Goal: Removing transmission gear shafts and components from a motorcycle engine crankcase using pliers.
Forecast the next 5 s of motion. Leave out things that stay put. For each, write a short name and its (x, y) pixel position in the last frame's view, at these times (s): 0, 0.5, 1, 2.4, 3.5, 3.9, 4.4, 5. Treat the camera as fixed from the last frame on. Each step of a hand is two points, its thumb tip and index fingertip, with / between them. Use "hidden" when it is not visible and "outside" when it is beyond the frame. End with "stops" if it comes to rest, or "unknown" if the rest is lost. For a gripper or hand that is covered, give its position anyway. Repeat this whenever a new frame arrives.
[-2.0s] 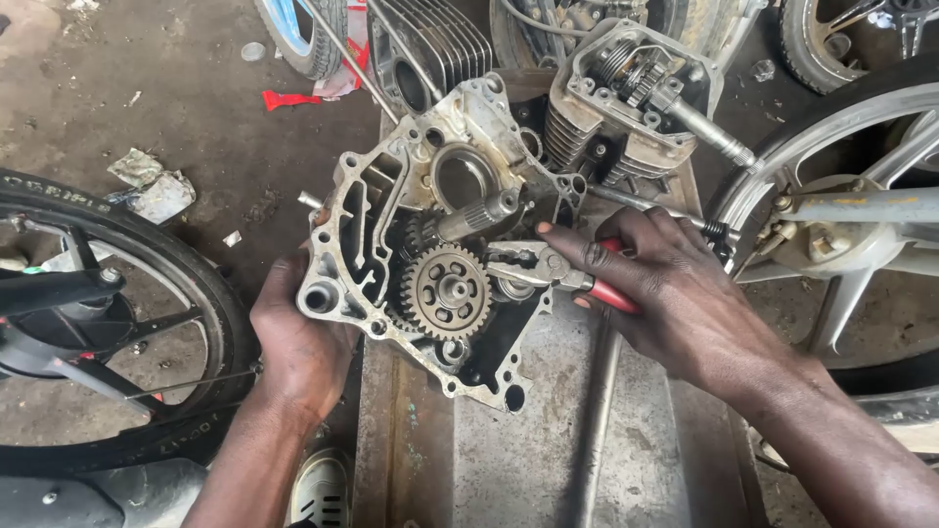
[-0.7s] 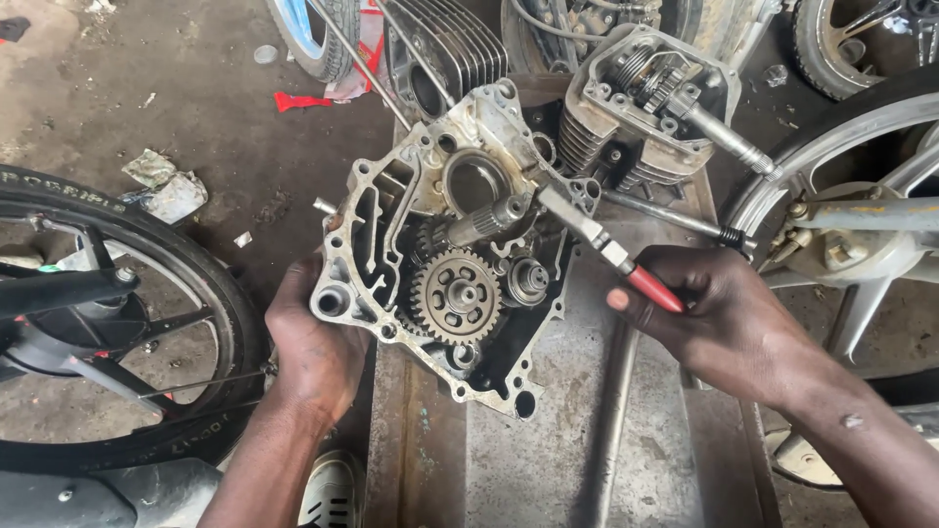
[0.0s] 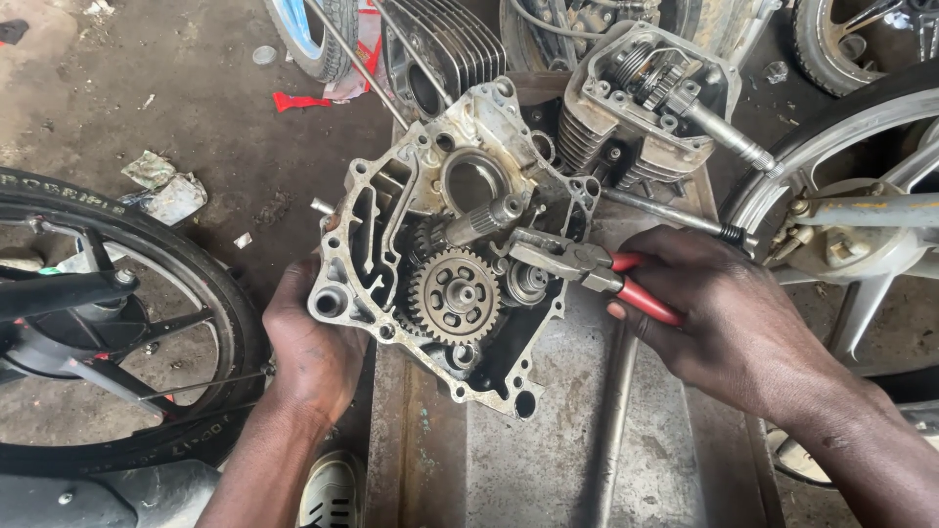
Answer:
red-handled pliers: (594, 270) (602, 268) (620, 269) (746, 268) (657, 309) (632, 338) (623, 377) (601, 434)
short steel shift fork rod: hidden hidden hidden (579, 267) (597, 298) hidden hidden hidden
dark grooved shift drum: (525, 280) (526, 283) (543, 285) (552, 290) (529, 284) stops
transmission shaft with large gear: (455, 295) (458, 294) (489, 290) (501, 300) (458, 298) (459, 299) (466, 298) (479, 304)
splined transmission shaft with small gears: (472, 224) (479, 224) (520, 219) (533, 231) (484, 229) (486, 230) (494, 225) (507, 233)
left hand: (318, 265)/(350, 258) (318, 263)/(363, 248) (331, 224)/(356, 211) (348, 231)/(380, 218) (313, 260)/(353, 235) (313, 261)/(361, 232) (318, 263)/(365, 238) (326, 264)/(371, 235)
right hand: (610, 313)/(616, 303) (686, 310)/(642, 277) (755, 246)/(637, 213) (892, 281)/(722, 187) (654, 367)/(658, 289) (616, 382)/(639, 293) (600, 300)/(616, 300) (519, 284)/(512, 256)

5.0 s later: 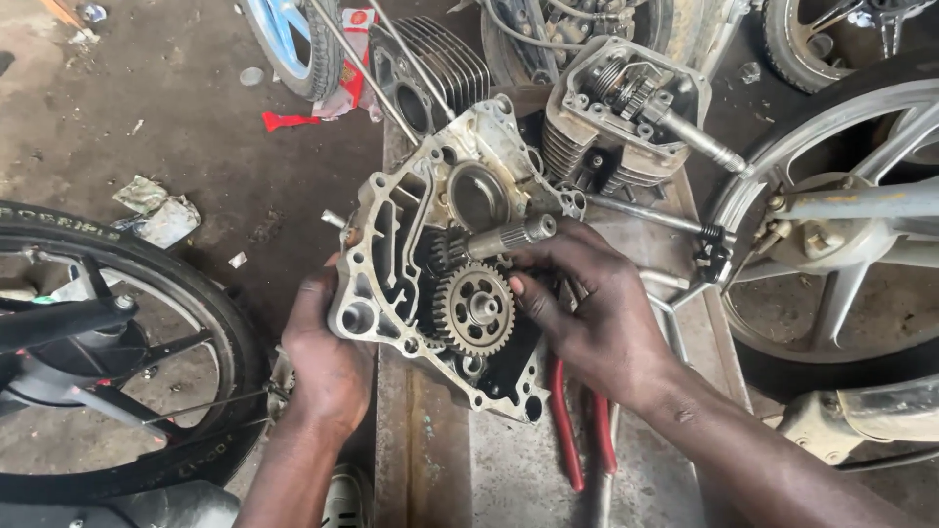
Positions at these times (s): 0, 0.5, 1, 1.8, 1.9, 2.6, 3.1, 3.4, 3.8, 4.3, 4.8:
dark grooved shift drum: (528, 287) (531, 287) (524, 292) (515, 293) (515, 292) (520, 288) (525, 286) (526, 289) (532, 282) (630, 231) (617, 254)
transmission shaft with large gear: (475, 308) (466, 305) (460, 307) (454, 306) (455, 306) (455, 305) (454, 305) (456, 306) (450, 304) (440, 308) (442, 309)
splined transmission shaft with small gears: (499, 239) (487, 237) (478, 238) (468, 237) (469, 237) (467, 237) (469, 237) (471, 238) (466, 234) (454, 241) (456, 240)
left hand: (328, 277)/(369, 248) (318, 278)/(356, 243) (319, 276)/(357, 249) (312, 280)/(349, 264) (315, 281)/(349, 274) (314, 279)/(348, 266) (312, 282)/(348, 266) (312, 281)/(351, 261) (311, 280)/(344, 272) (304, 281)/(346, 252) (306, 282)/(342, 259)
right hand: (512, 287)/(504, 261) (515, 316)/(507, 268) (507, 329)/(490, 253) (508, 321)/(468, 260) (516, 320)/(469, 263) (511, 336)/(477, 248) (508, 323)/(510, 258) (516, 324)/(505, 262) (540, 315)/(525, 253) (630, 246)/(622, 195) (619, 253)/(616, 239)

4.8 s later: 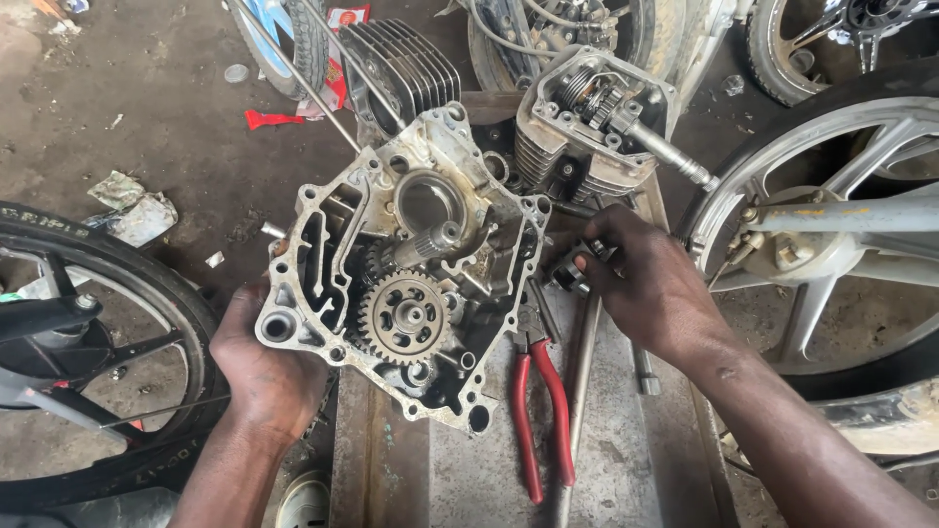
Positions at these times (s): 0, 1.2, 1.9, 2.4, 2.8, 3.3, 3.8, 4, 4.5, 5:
transmission shaft with large gear: (405, 315) (403, 316) (397, 318) (402, 318) (419, 316) (437, 321) (435, 321) (431, 320) (409, 324) (405, 320)
splined transmission shaft with small gears: (421, 246) (418, 247) (413, 247) (417, 247) (436, 247) (456, 252) (456, 249) (449, 248) (415, 254) (412, 249)
left hand: (264, 286)/(302, 263) (261, 287)/(293, 278) (256, 289)/(292, 274) (260, 288)/(301, 268) (274, 293)/(319, 272) (288, 293)/(335, 262) (255, 275)/(329, 258) (260, 276)/(320, 247) (254, 275)/(317, 262) (263, 269)/(309, 268)
right hand: (584, 263)/(581, 249) (441, 390)/(463, 341) (558, 299)/(566, 297) (552, 316)/(560, 311) (420, 394)/(431, 275) (403, 377)/(444, 283) (392, 374)/(443, 287) (389, 379)/(439, 282) (458, 324)/(456, 283) (461, 339)/(436, 295)

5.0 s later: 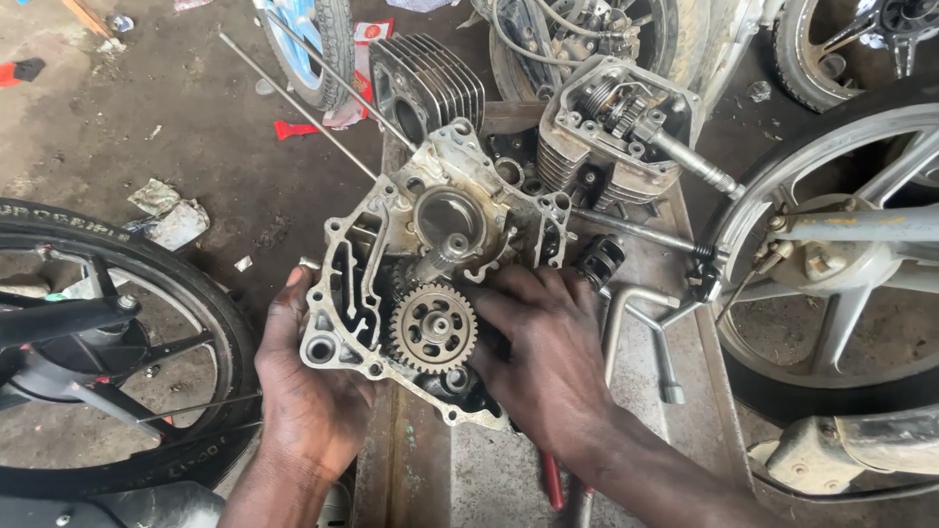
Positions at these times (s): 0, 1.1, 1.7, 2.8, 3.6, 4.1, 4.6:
splined transmission shaft with small gears: (440, 258) (430, 255) (442, 256) (420, 253) (422, 258) (417, 260) (417, 267)
left hand: (300, 276)/(342, 275) (296, 268)/(337, 257) (298, 269)/(333, 264) (296, 272)/(318, 262) (296, 272)/(325, 266) (305, 273)/(336, 266) (343, 307)/(354, 297)
right hand: (487, 346)/(463, 303) (518, 344)/(518, 333) (480, 365)/(481, 324) (614, 268)/(608, 300) (614, 248)/(619, 271) (513, 314)/(548, 286) (525, 306)/(554, 280)

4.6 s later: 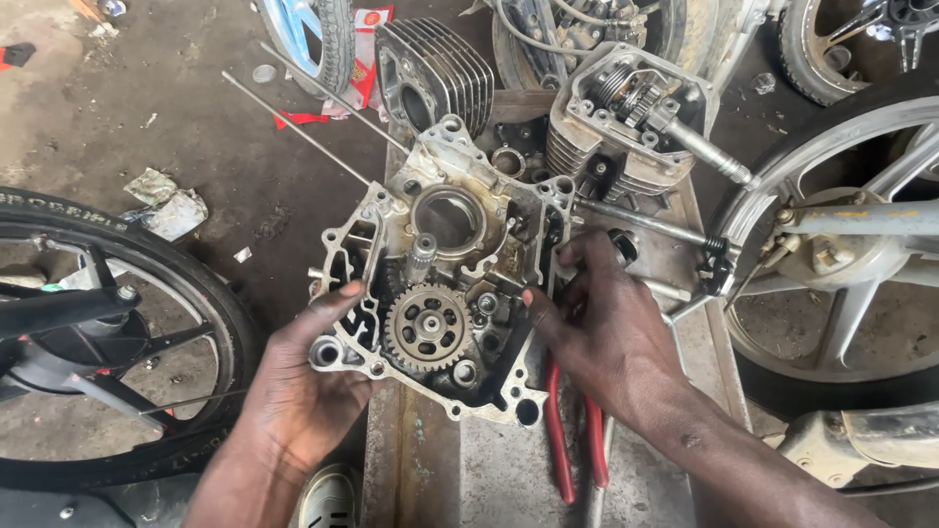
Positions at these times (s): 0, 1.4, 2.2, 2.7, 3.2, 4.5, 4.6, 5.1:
transmission shaft with large gear: (427, 324) (423, 321) (474, 325) (473, 325) stops
splined transmission shaft with small gears: (421, 258) (436, 250) (500, 256) stops
left hand: (346, 298)/(356, 288) (302, 281)/(338, 254) (330, 262)/(365, 237) (331, 254)/(373, 231) (328, 252)/(368, 231) (354, 255)/(392, 222) (362, 264)/(394, 233) (376, 294)/(387, 262)
right hand: (530, 298)/(559, 272) (516, 308)/(542, 289) (540, 281)/(531, 239) (530, 267)/(523, 264) (540, 269)/(532, 241) (431, 378)/(481, 291) (432, 373)/(482, 285) (425, 398)/(482, 286)

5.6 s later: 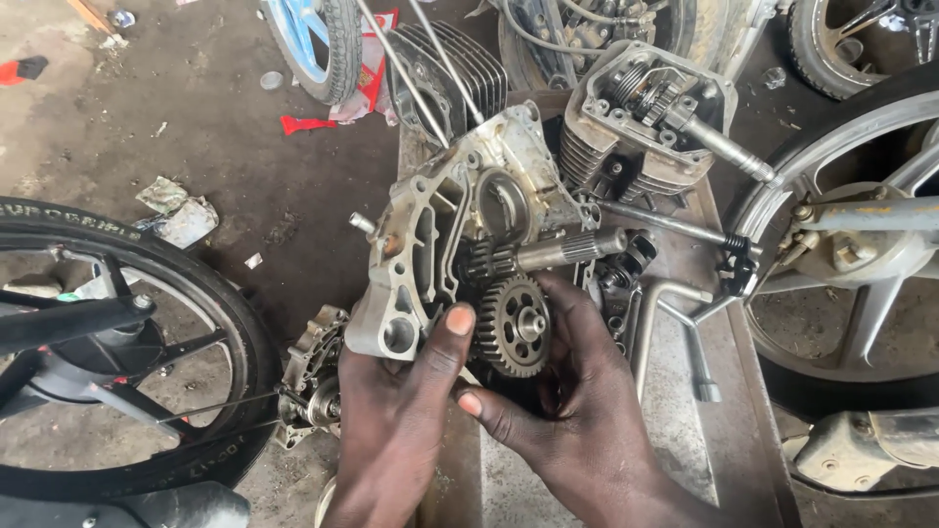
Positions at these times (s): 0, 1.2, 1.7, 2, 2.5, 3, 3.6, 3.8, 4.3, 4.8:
transmission shaft with large gear: (515, 324) (493, 318) (494, 314) (495, 315) (492, 317) (486, 305) (501, 304) (509, 304) (504, 306) (522, 303)
splined transmission shaft with small gears: (552, 252) (517, 241) (516, 240) (516, 240) (511, 241) (495, 227) (510, 236) (517, 236) (509, 238) (523, 235)
left hand: (466, 303)/(429, 232) (441, 306)/(417, 265) (436, 307)/(425, 282) (443, 308)/(429, 291) (432, 299)/(412, 258) (428, 304)/(376, 285) (432, 297)/(369, 274) (434, 296)/(409, 254) (430, 300)/(365, 297) (429, 293)/(386, 246)
right hand: (462, 398)/(523, 277) (470, 383)/(496, 284) (468, 375)/(490, 281) (478, 384)/(505, 271) (457, 367)/(501, 279) (479, 382)/(494, 253) (481, 371)/(519, 265) (474, 362)/(473, 275) (486, 364)/(478, 271) (502, 374)/(493, 264)

